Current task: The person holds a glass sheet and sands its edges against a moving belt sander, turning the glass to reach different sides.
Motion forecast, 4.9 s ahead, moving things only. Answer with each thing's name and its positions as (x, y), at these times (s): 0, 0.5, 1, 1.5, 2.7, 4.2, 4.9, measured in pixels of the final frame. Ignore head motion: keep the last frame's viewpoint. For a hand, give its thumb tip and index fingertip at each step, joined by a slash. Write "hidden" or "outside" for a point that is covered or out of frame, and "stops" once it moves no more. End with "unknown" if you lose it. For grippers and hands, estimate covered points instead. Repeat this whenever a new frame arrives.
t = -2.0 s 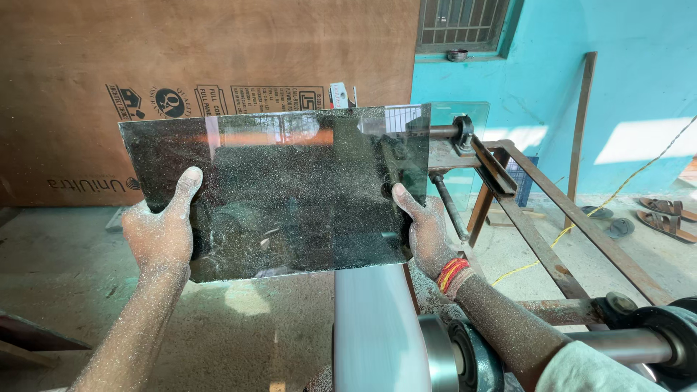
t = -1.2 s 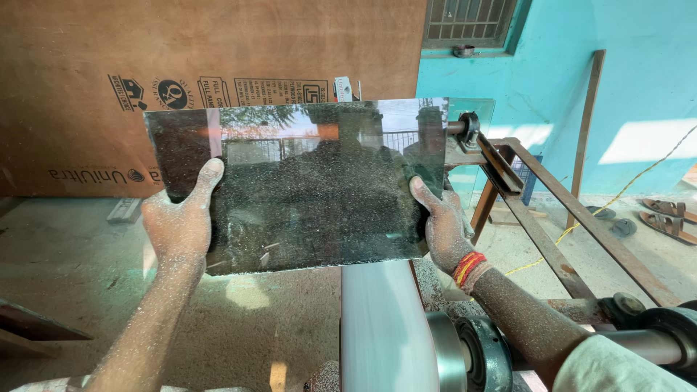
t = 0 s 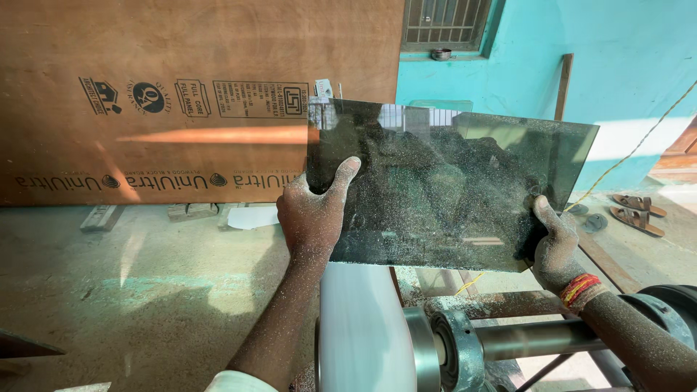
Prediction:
dark tinted glass sheet: (438, 187) (411, 187) (325, 190) (281, 194) (309, 186) (343, 185) (252, 199)
left hand: (358, 165)/(337, 190) (312, 173)/(302, 184) (215, 184)/(215, 193) (174, 190)/(175, 206) (208, 171)/(198, 196) (238, 182)/(232, 190) (137, 199)/(142, 209)
right hand: (544, 199)/(529, 213) (519, 203)/(510, 190) (440, 190)/(428, 193) (389, 186)/(391, 205) (413, 183)/(410, 197) (452, 178)/(438, 180) (370, 186)/(372, 198)

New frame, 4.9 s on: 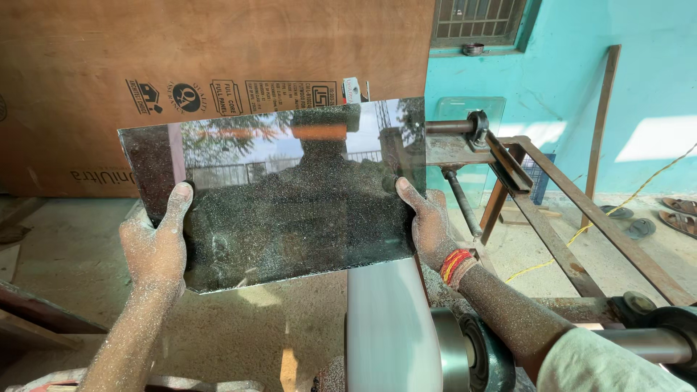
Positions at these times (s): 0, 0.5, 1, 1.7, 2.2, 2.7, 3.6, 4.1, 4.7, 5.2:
dark tinted glass sheet: (290, 194) (311, 191) (376, 193) (460, 184) (411, 221) (379, 202) (285, 188) (295, 193) (297, 189) (297, 187)
left hand: (187, 192)/(190, 201) (204, 187)/(203, 192) (276, 198)/(269, 206) (352, 156)/(358, 169) (291, 195)/(292, 204) (253, 154)/(266, 168) (195, 201)/(178, 177) (206, 199)/(194, 184) (209, 189)/(196, 185) (212, 187)/(202, 190)
right hand: (404, 182)/(405, 195) (432, 191)/(425, 197) (501, 209)/(493, 188) (586, 174)/(573, 198) (534, 214)/(540, 228) (502, 217)/(506, 233) (388, 190)/(387, 180) (380, 201)/(386, 186) (386, 194)/(386, 187) (387, 192)/(385, 187)

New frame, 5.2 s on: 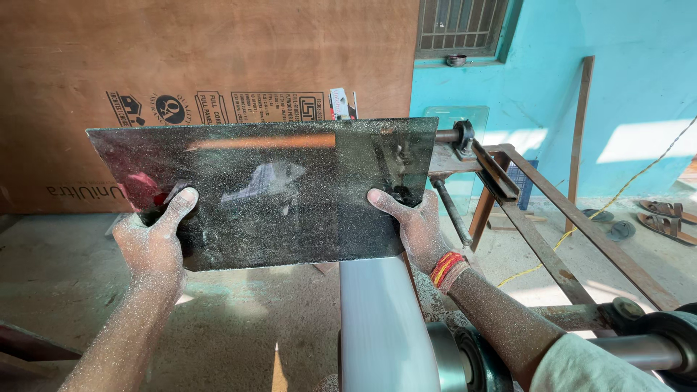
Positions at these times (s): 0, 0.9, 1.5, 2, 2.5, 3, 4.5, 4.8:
dark tinted glass sheet: (280, 195) (287, 190) (315, 187) (357, 180) (304, 164) (305, 211) (434, 171) (432, 173)
left hand: (191, 197)/(181, 200) (201, 191)/(189, 192) (228, 182)/(216, 180) (274, 170)/(261, 168) (211, 140)/(197, 160) (207, 197)/(203, 211) (341, 187)/(334, 187) (338, 186)/(324, 184)
right hand: (371, 197)/(370, 193) (384, 194)/(392, 187) (409, 193)/(407, 193) (460, 194)/(457, 184) (395, 151)/(395, 157) (388, 195)/(393, 209) (531, 156)/(538, 156) (530, 160)/(540, 159)

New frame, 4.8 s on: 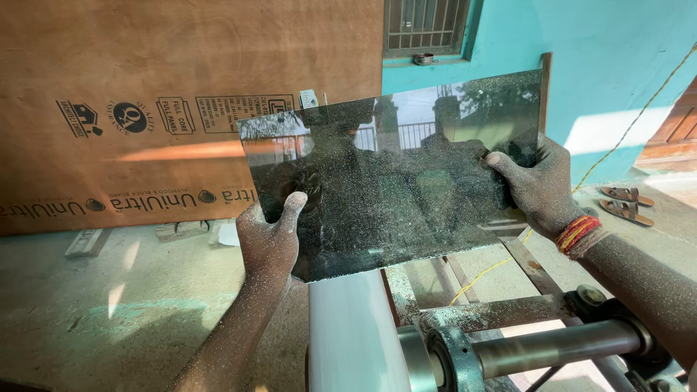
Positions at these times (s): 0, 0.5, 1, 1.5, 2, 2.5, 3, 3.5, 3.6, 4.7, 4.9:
left hand: (304, 194)/(291, 192) (299, 196)/(283, 190) (295, 197)/(275, 191) (299, 196)/(283, 192) (298, 195)/(280, 191) (298, 194)/(277, 188) (300, 193)/(279, 188) (301, 192)/(279, 184) (300, 192)/(281, 185) (298, 193)/(285, 190) (301, 195)/(286, 192)
right hand: (490, 160)/(501, 160) (487, 148)/(510, 154) (482, 143)/(501, 143) (484, 143)/(506, 142) (484, 142)/(502, 139) (485, 144)/(500, 141) (484, 144)/(497, 140) (482, 146)/(500, 143) (482, 146)/(501, 143) (481, 146)/(498, 140) (486, 146)/(499, 137)

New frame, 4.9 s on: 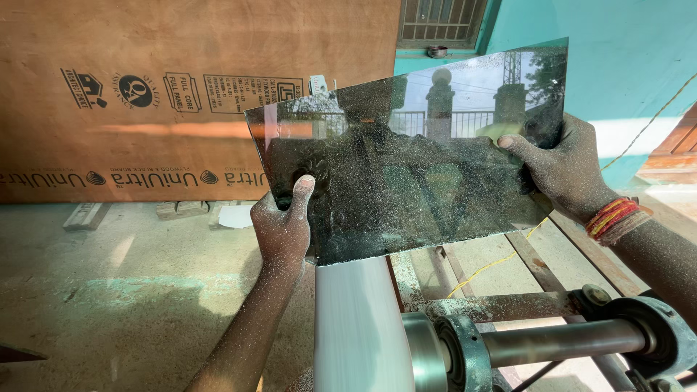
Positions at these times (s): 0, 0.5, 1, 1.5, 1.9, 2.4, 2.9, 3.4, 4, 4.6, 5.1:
dark tinted glass sheet: (415, 158) (417, 156) (417, 157) (409, 157) (407, 158) (403, 169) (431, 201) (437, 208) (428, 153) (356, 116) (364, 135)
left hand: (311, 179)/(294, 176) (312, 181)/(304, 186) (309, 186)/(300, 204) (302, 186)/(292, 192) (302, 183)/(293, 186) (303, 184)/(302, 188) (275, 169)/(291, 179) (254, 165)/(273, 173) (240, 172)/(260, 173) (236, 192)/(255, 188) (278, 195)/(270, 192)
right hand: (504, 143)/(517, 135) (510, 141)/(524, 143) (508, 141)/(521, 139) (499, 140)/(509, 135) (495, 139)/(508, 134) (487, 141)/(505, 144) (495, 159)/(510, 180) (504, 164)/(516, 190) (537, 99)/(541, 83) (422, 13)/(470, 1) (449, 22)/(478, 51)

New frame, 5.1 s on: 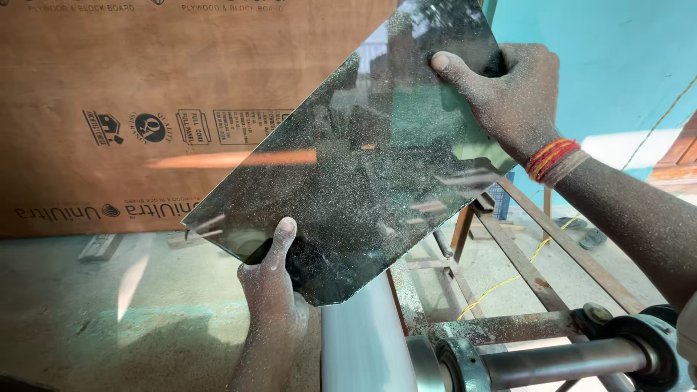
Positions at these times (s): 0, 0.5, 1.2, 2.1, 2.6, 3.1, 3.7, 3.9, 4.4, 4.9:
dark tinted glass sheet: (364, 163) (367, 161) (359, 151) (348, 146) stops
left hand: (286, 221)/(279, 218) (287, 219)/(275, 217) (281, 220)/(278, 219) (269, 227)/(283, 228) (269, 225)/(281, 222) (271, 227)/(280, 228) (275, 226)/(287, 227) (273, 227)/(287, 231) (276, 227)/(285, 230) (278, 225)/(281, 233)
right hand: (435, 64)/(464, 86) (441, 68)/(464, 80) (429, 63)/(478, 75) (390, 61)/(428, 2) (387, 62)/outside (394, 63)/(432, 14) (396, 64)/(435, 12) (398, 62)/(441, 27) (398, 61)/(442, 36) (404, 62)/(445, 37)

